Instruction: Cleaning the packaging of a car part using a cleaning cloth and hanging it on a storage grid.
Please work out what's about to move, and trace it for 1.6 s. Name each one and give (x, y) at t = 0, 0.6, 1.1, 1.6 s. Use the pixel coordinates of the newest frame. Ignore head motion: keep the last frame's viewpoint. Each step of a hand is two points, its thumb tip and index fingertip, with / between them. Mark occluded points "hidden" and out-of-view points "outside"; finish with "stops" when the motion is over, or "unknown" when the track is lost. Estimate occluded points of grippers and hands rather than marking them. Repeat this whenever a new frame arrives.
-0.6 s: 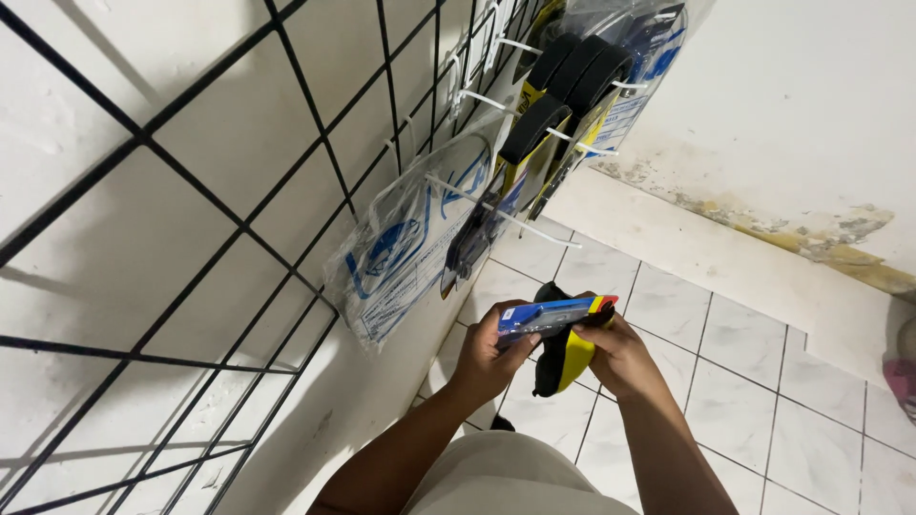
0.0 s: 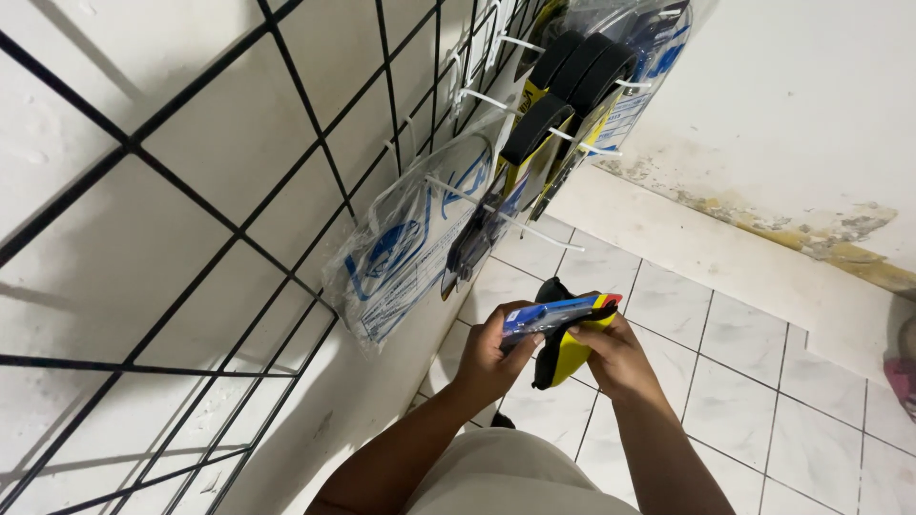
yellow and black cleaning cloth: (564, 349) (575, 349) (573, 351) (586, 352)
left hand: (539, 338)/(537, 311) (537, 334)/(526, 309) (543, 337)/(530, 311) (535, 329)/(521, 302)
right hand: (577, 336)/(573, 315) (584, 318)/(581, 324) (604, 306)/(591, 322) (580, 319)/(582, 318)

